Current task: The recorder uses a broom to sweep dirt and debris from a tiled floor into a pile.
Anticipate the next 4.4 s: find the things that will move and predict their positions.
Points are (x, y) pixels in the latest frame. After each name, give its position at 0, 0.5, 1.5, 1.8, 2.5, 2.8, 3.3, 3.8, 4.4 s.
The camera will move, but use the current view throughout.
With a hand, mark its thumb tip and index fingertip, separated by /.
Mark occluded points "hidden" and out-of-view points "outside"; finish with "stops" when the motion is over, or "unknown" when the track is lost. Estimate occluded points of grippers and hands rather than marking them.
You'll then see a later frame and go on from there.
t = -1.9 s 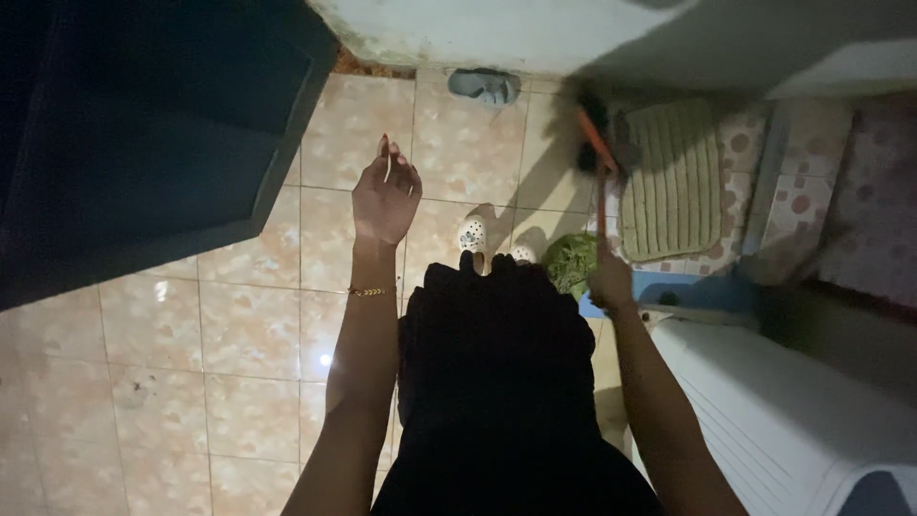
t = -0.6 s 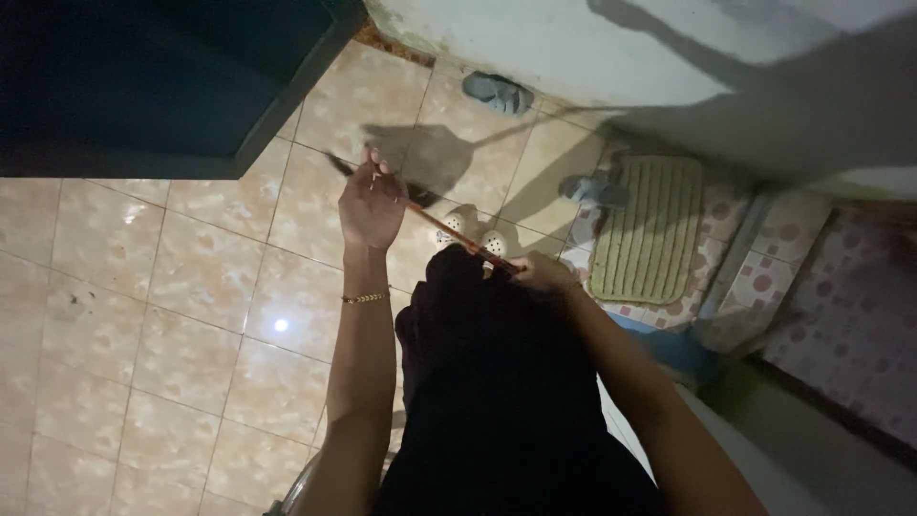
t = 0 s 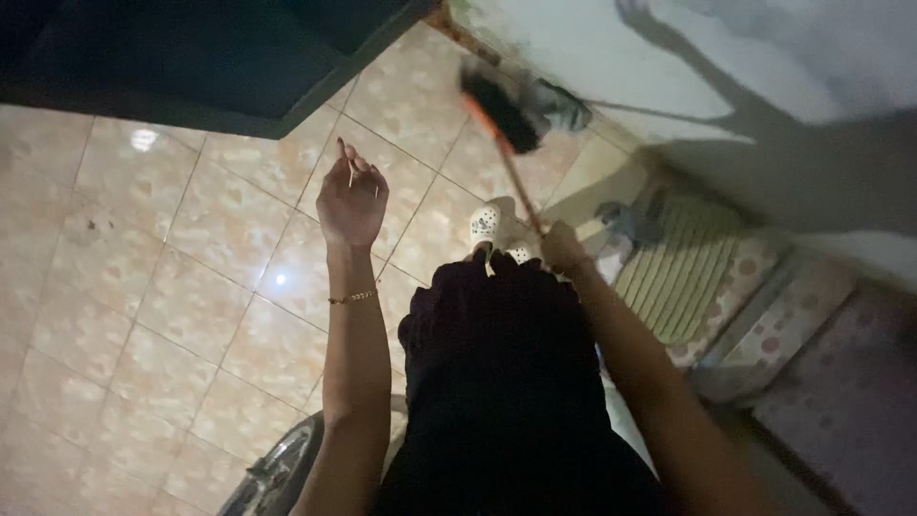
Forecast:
broom with orange head and black bristles: (504, 149) (414, 155) (389, 88) (444, 88) (335, 190) (397, 218) (363, 344) (493, 448) (342, 343)
left hand: (339, 159)/(339, 140) (276, 170)/(274, 152) (324, 252)/(313, 241) (340, 272)/(326, 262) (380, 349)/(365, 345) (401, 382)/(384, 380) (442, 444)/(427, 448) (477, 471)/(464, 476) (504, 498)/(492, 503)
right hand: (531, 248)/(540, 250) (526, 219)/(522, 215) (522, 87)/(513, 85) (504, 126)/(511, 126) (441, 187)/(435, 185) (443, 206)/(445, 207) (455, 291)/(460, 285) (499, 336)/(505, 330) (423, 303)/(425, 300)

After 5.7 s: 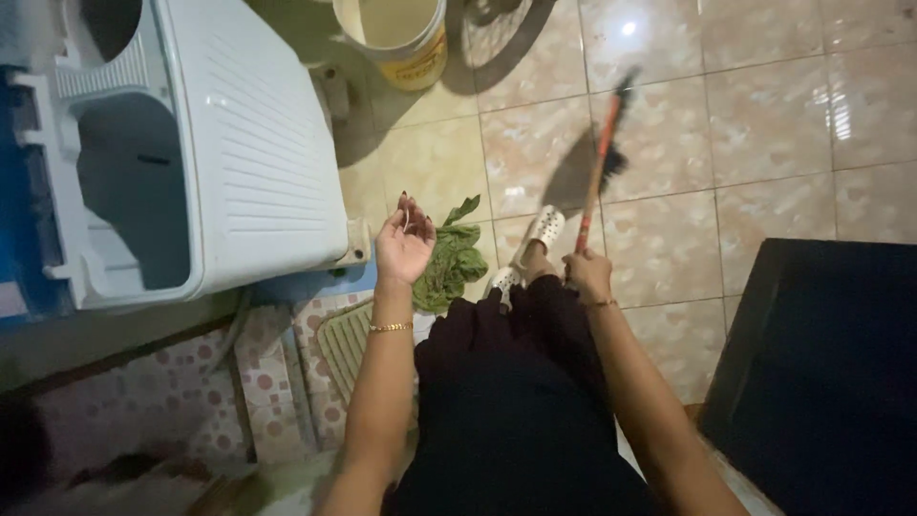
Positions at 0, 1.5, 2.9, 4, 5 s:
broom with orange head and black bristles: (602, 158) (627, 25) outside outside outside
left hand: (400, 211)/(402, 197) (508, 44)/(514, 28) outside outside outside
right hand: (568, 255)/(569, 258) (649, 134)/(643, 131) (656, 49)/(650, 48) outside outside

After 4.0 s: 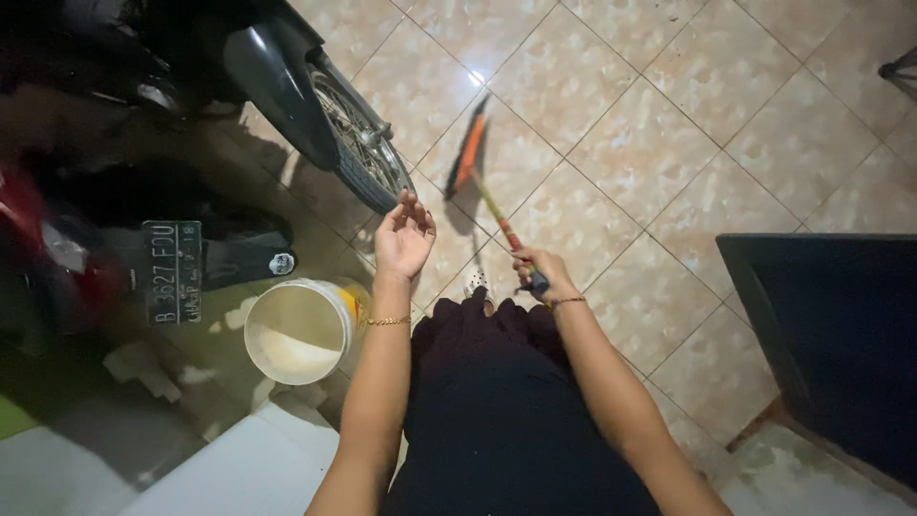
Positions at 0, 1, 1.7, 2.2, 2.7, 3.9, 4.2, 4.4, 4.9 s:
broom with orange head and black bristles: (477, 181) (486, 128) (581, 118) (609, 46) (445, 27) outside outside (651, 6) outside
left hand: (399, 207)/(402, 194) (398, 170)/(402, 158) (416, 45)/(420, 28) (446, 7)/outside (465, 7)/outside outside outside outside outside
right hand: (519, 251)/(517, 252) (515, 213)/(510, 208) (599, 163)/(599, 162) (603, 132)/(600, 133) (509, 107)/(512, 110) outside outside (650, 48)/(648, 48) (614, 65)/(614, 67)

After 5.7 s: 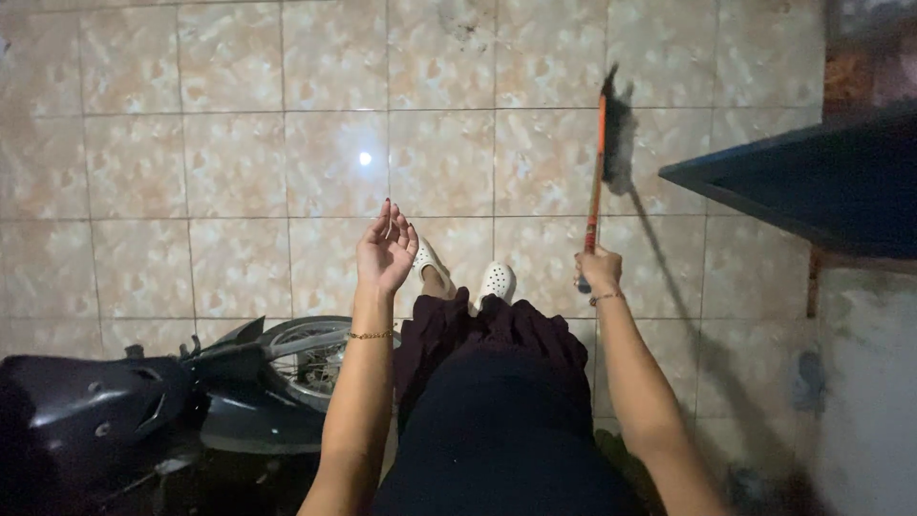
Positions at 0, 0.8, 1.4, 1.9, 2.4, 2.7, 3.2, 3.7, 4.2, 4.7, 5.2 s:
broom with orange head and black bristles: (599, 165) (642, 216) (710, 235) (683, 296) (755, 290) (843, 392) (873, 317) (769, 260) (706, 264) (662, 282) (607, 236)
dark blue door: (817, 183) (817, 183) (817, 183) (863, 178) outside outside outside outside outside (870, 339) (870, 339)
left hand: (382, 219)/(386, 203) (569, 163)/(582, 152) (893, 94)/(911, 75) unknown
right hand: (578, 257)/(577, 258) (609, 300)/(620, 291) (649, 331)/(654, 329) (623, 305)/(615, 311) (689, 371)/(688, 371) (774, 411)/(770, 413) (822, 336)/(820, 339) (709, 327)/(706, 328) (673, 367)/(673, 355) (644, 362)/(642, 354) (621, 362)/(623, 370)

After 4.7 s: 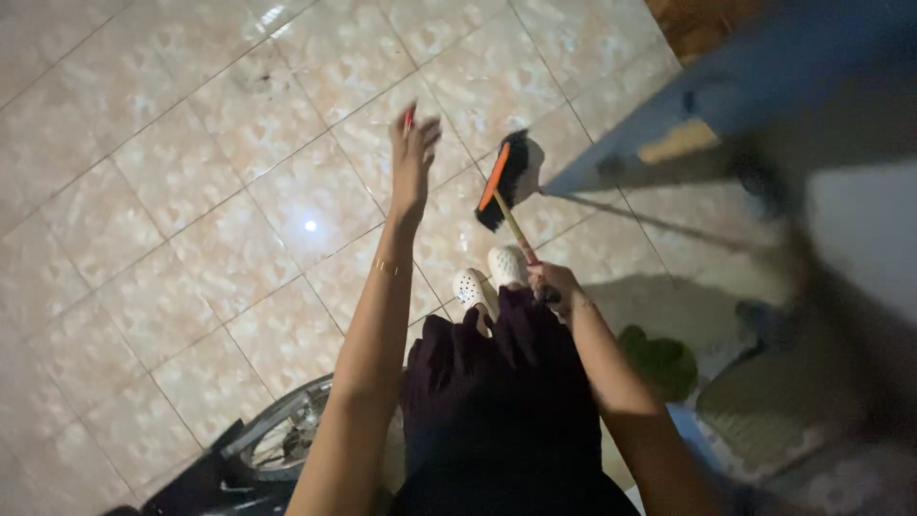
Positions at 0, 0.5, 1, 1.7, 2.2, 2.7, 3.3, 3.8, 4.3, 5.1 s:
broom with orange head and black bristles: (500, 201) (397, 198) (437, 207) (315, 243) (307, 248) (276, 185) (76, 249) (209, 102) (24, 94) outside
left hand: (418, 124)/(414, 103) (347, 277)/(356, 264) (352, 308)/(353, 294) (303, 330)/(307, 315) (210, 359)/(215, 343) (180, 351)/(186, 335) (94, 314)/(102, 300) (22, 205)/(35, 192) (18, 169)/(32, 158) (23, 129)/(36, 119)
right hand: (527, 279)/(522, 273) (477, 298)/(486, 303) (509, 226)/(509, 228) (410, 265)/(410, 270) (377, 246)/(383, 248) (328, 246)/(333, 246) (178, 244)/(182, 246) (251, 124)/(254, 126) (118, 110)/(128, 114) (236, 77)/(241, 80)

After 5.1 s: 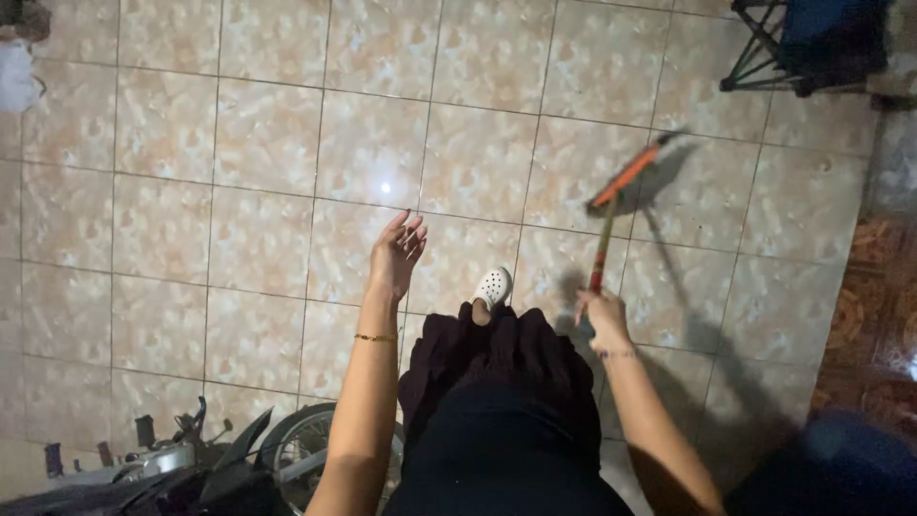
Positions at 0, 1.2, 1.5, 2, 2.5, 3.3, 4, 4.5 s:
broom with orange head and black bristles: (612, 208) (628, 270) (499, 264) (418, 355) (621, 390) (585, 445) (659, 457) (522, 359)
left hand: (400, 230)/(406, 213) (428, 245)/(437, 229) (433, 274)/(443, 256) (391, 359)/(399, 342) (422, 391)/(432, 372) (500, 451)/(508, 431) (497, 473)/(503, 457) (442, 423)/(446, 408)
right hand: (581, 292)/(578, 291) (582, 352)/(580, 350) (519, 372)/(517, 354) (473, 411)/(471, 409) (581, 441)/(580, 442) outside outside (577, 423)/(573, 421)

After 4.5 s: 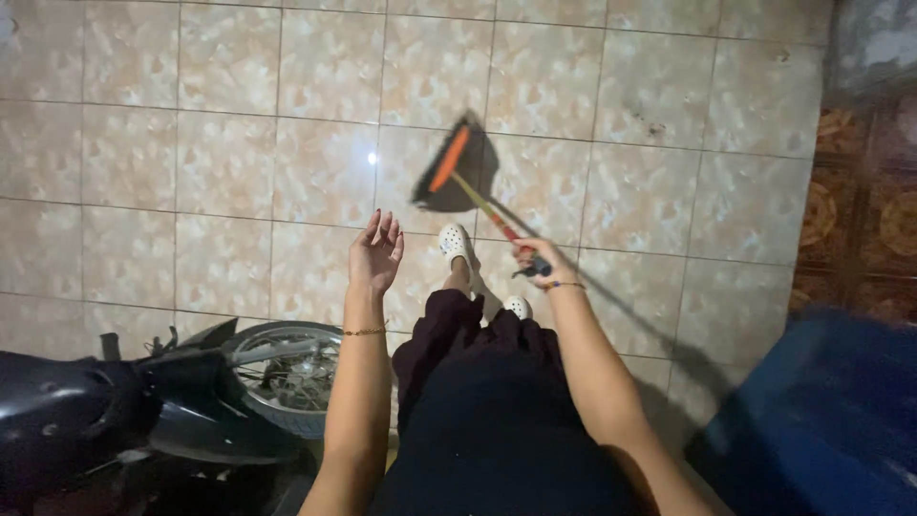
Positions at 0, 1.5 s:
broom with orange head and black bristles: (458, 179) (546, 116)
left hand: (372, 225)/(377, 213) (279, 135)/(279, 121)
right hand: (518, 244)/(515, 245) (531, 133)/(532, 137)

